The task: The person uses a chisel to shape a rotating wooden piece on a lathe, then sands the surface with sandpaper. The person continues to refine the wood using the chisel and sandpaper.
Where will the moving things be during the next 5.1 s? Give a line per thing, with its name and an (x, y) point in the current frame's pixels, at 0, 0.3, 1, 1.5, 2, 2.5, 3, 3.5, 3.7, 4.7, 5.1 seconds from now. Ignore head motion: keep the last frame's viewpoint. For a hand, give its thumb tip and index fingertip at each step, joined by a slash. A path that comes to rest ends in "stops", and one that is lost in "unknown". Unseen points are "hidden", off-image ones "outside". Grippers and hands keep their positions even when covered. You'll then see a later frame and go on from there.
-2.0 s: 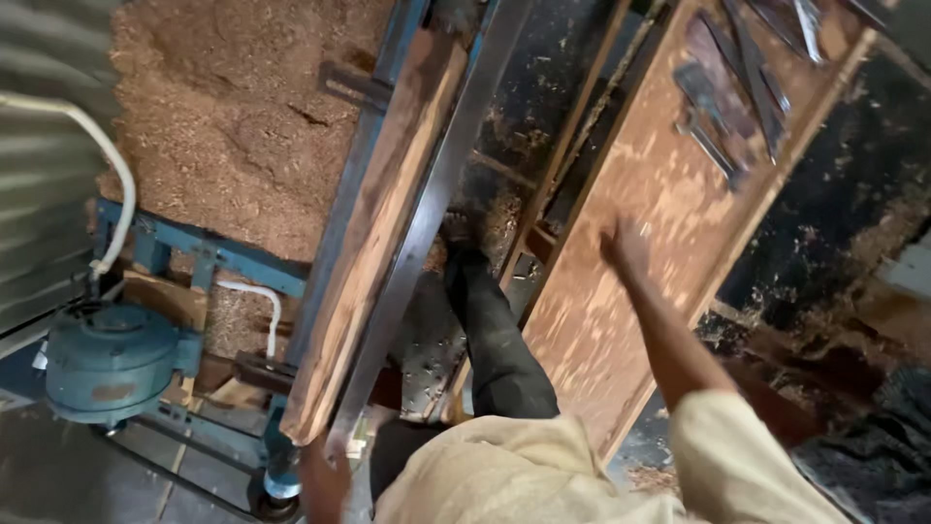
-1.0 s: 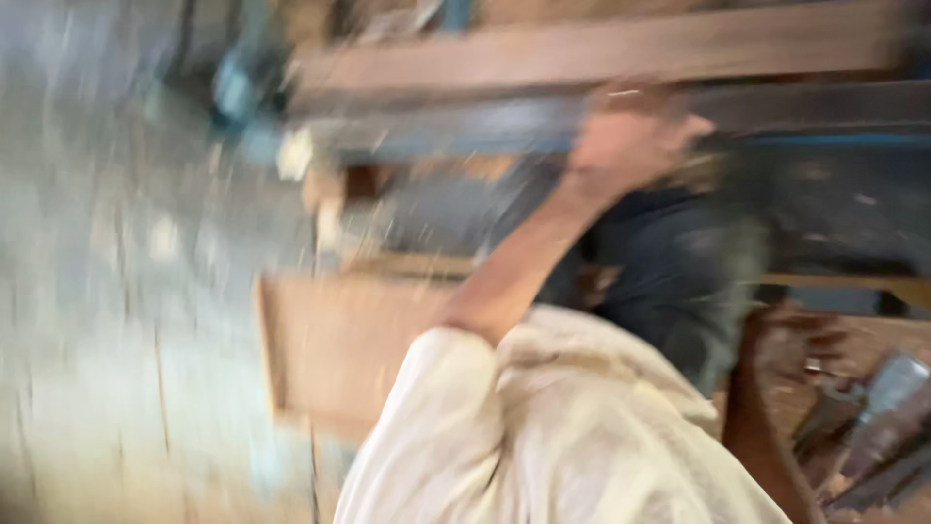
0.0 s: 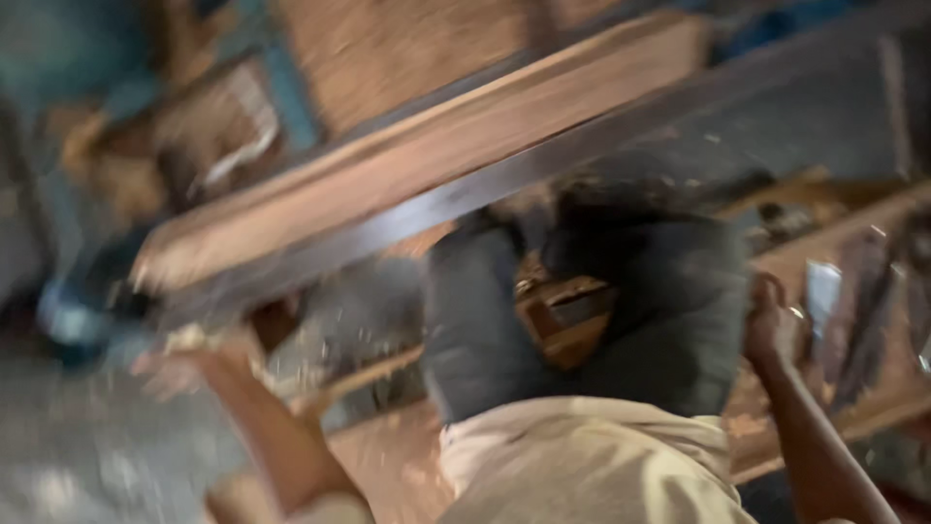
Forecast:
flat pointed steel chisel: (765, 330) (765, 330) (765, 330) (771, 300) (715, 215) (644, 227) (630, 247) (629, 243) (629, 241) (629, 237) (632, 222)
long wooden workpiece: (422, 153) (417, 110) (403, 204) stops
left hand: (190, 234)/(196, 225) (404, 37)/(378, 50) (628, 268)/(606, 239) (663, 354)/(652, 333) outside (631, 299)/(645, 282) (628, 224)/(658, 202) (633, 213)/(655, 191) (631, 211)/(655, 188) (628, 211)/(660, 180) (640, 193)/(690, 175)
right hand: (730, 285)/(752, 260) (830, 312)/(862, 299) (768, 408)/(794, 412) (783, 384)/(772, 394) (753, 344)/(746, 328) (682, 316)/(671, 308) (673, 312)/(661, 288) (668, 308)/(664, 267) (669, 309)/(665, 267) (666, 306)/(664, 262) (667, 297)/(668, 255)

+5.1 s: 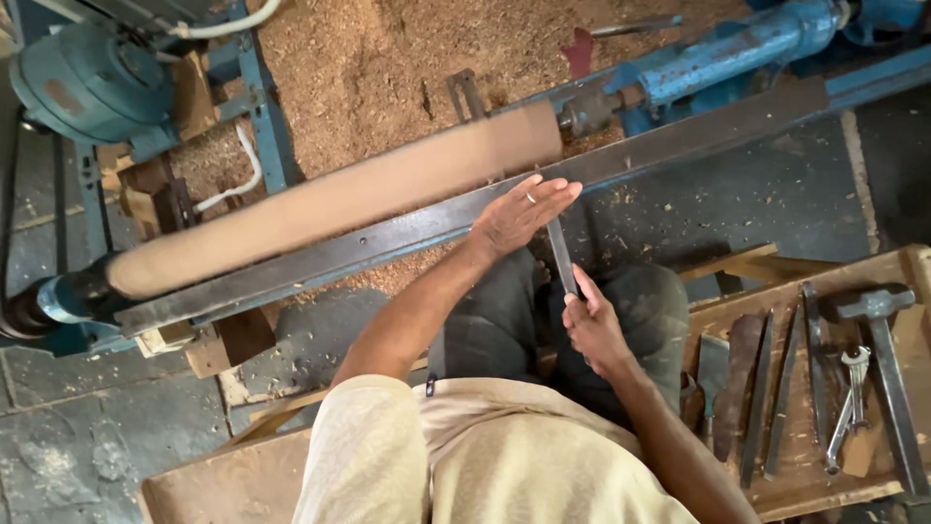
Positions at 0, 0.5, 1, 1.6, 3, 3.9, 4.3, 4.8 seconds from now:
flat pointed steel chisel: (563, 262) (571, 257) (577, 252) (580, 248) (559, 251) (583, 242) (569, 249) (553, 251)
left hand: (543, 207)/(574, 190) (556, 196)/(595, 181) (557, 194)/(590, 172) (556, 197)/(587, 171) (544, 201)/(570, 173) (548, 204)/(560, 174) (545, 202)/(567, 173) (544, 197)/(576, 170)
right hand: (567, 301)/(572, 269) (567, 291)/(573, 258) (580, 291)/(586, 258) (586, 288)/(588, 255) (561, 295)/(568, 263) (605, 280)/(598, 249) (580, 293)/(579, 260) (545, 291)/(555, 262)

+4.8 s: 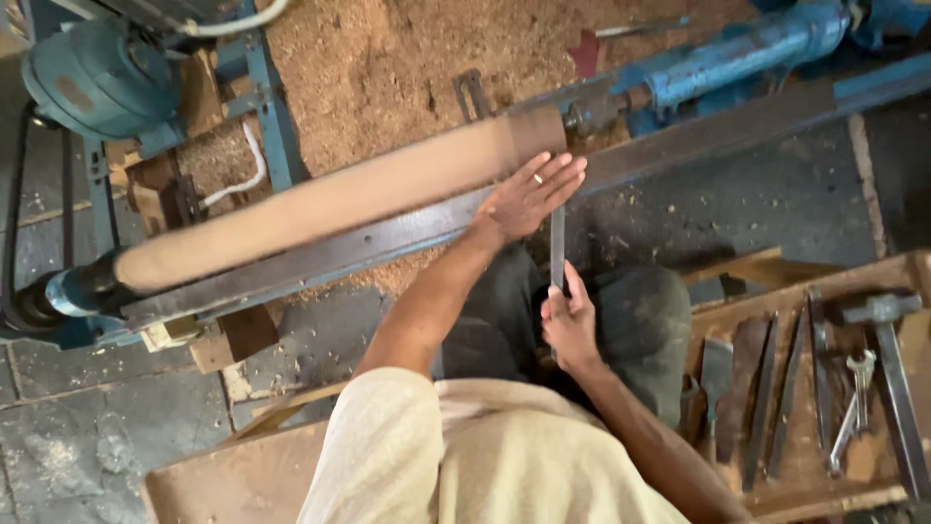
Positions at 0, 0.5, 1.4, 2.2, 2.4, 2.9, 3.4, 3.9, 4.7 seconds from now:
flat pointed steel chisel: (557, 253) (544, 298) (575, 248) (562, 254) (569, 253) (573, 251) (573, 252) (560, 255) (510, 296)
left hand: (548, 200)/(581, 173) (555, 275)/(592, 256) (539, 211)/(560, 183) (533, 215)/(563, 194) (535, 215)/(561, 194) (535, 216)/(560, 193) (531, 214)/(557, 191) (533, 213)/(557, 191) (562, 325)/(556, 275)
right hand: (549, 293)/(559, 264) (561, 311)/(555, 283) (595, 290)/(589, 260) (569, 299)/(571, 270) (578, 292)/(576, 262) (591, 292)/(586, 261) (590, 288)/(585, 259) (568, 295)/(569, 268) (570, 323)/(545, 308)

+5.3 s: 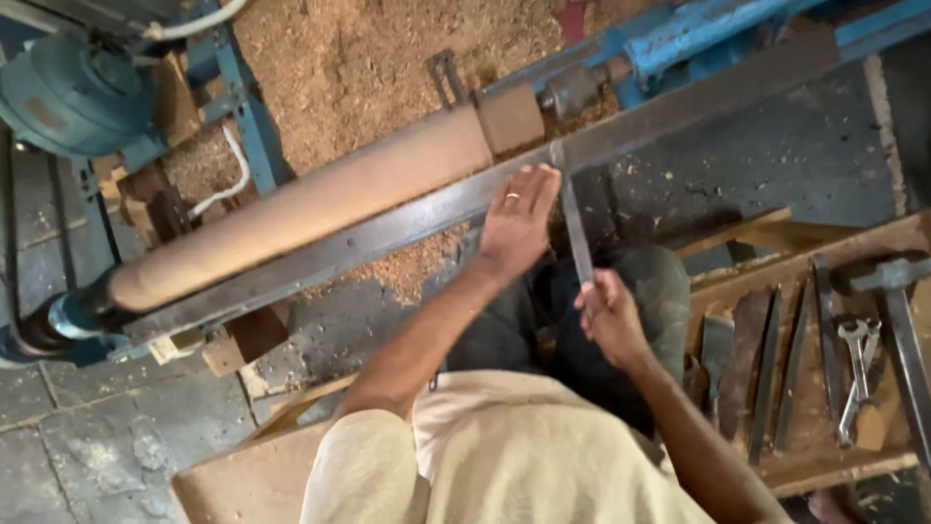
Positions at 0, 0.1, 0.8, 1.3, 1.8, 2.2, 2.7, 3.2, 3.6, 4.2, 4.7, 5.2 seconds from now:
flat pointed steel chisel: (577, 242) (578, 233) (574, 223) (591, 215) (573, 226) (569, 228) (566, 229) (571, 226) (590, 218) (561, 226) stops
left hand: (551, 209)/(563, 185) (547, 194)/(570, 164) (546, 186)/(561, 156) (553, 185)/(561, 154) (547, 186)/(560, 156) (545, 184)/(556, 154) (544, 186)/(554, 152) (542, 192)/(562, 161) (544, 192)/(566, 163) (541, 194)/(559, 163) (534, 196)/(550, 168) (532, 195)/(545, 165)
right hand: (587, 279)/(582, 272) (589, 277)/(582, 266) (587, 264)/(583, 236) (612, 256)/(608, 224) (581, 267)/(584, 235) (573, 269)/(579, 237) (566, 263)/(575, 231) (573, 262)/(578, 230) (612, 253)/(606, 217) (567, 271)/(576, 242) (581, 274)/(581, 240) (579, 269)/(580, 234)

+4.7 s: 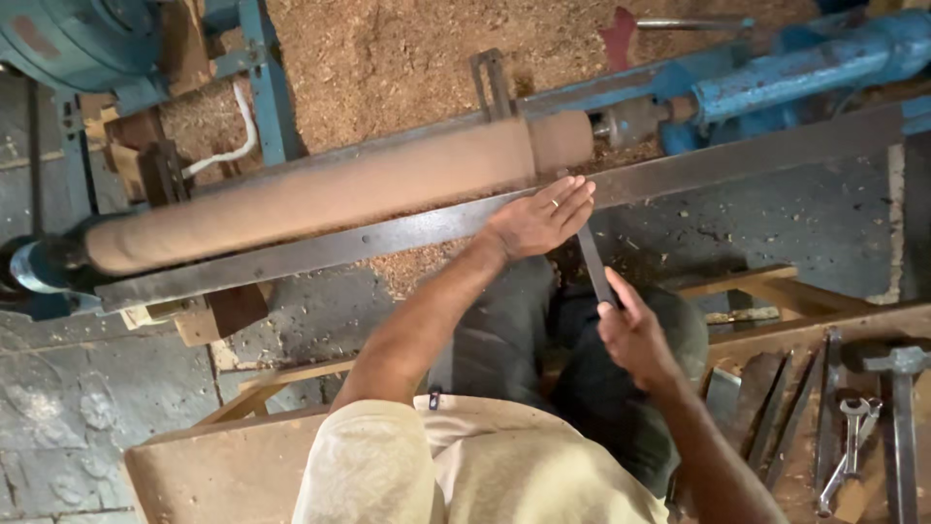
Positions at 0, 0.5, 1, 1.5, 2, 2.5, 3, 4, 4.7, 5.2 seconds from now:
flat pointed steel chisel: (595, 265) (590, 263) (572, 269) (659, 256) (575, 287) (582, 278) (582, 267) (590, 269) (586, 271) (573, 276)
left hand: (566, 223)/(587, 197) (564, 221)/(583, 194) (559, 221)/(585, 194) (575, 266)/(610, 244) (610, 308)/(598, 271) (555, 252)/(583, 233) (563, 233)/(574, 221) (558, 227)/(575, 206) stops
right hand: (601, 310)/(604, 274) (600, 304)/(604, 267) (564, 310)/(579, 277) (641, 294)/(659, 260) (633, 335)/(646, 322) (593, 322)/(579, 323) (592, 319)/(595, 283) (602, 317)/(600, 282) (592, 312)/(595, 275) (573, 320)/(583, 286)

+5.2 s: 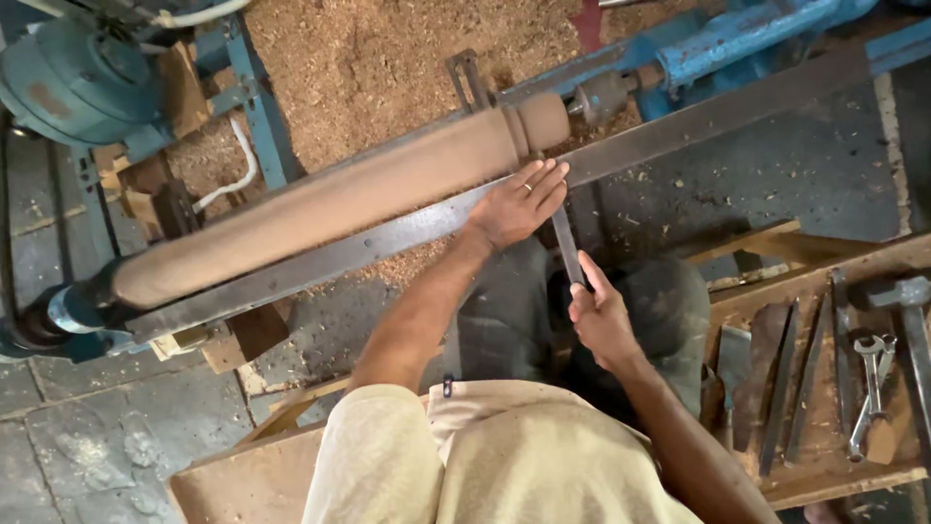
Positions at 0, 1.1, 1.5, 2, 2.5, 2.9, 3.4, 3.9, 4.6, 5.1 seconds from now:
flat pointed steel chisel: (569, 250) (581, 233) (572, 238) (560, 243) (561, 235) (567, 232) (576, 228) (563, 277) (576, 231) (573, 229)
left hand: (544, 206)/(561, 182) (545, 202)/(558, 175) (543, 202)/(556, 174) (540, 201)/(555, 177) (539, 200)/(552, 174) (536, 201)/(551, 174) (534, 201)/(552, 172) (562, 285)/(586, 266) (542, 204)/(553, 179) (543, 193)/(550, 172)
right hand: (573, 293)/(580, 261) (593, 277)/(592, 243) (583, 274)/(584, 241) (562, 282)/(571, 249) (569, 279)/(571, 246) (578, 275)/(578, 241) (591, 268)/(587, 233) (569, 297)/(573, 263) (598, 279)/(592, 249) (595, 276)/(590, 247)

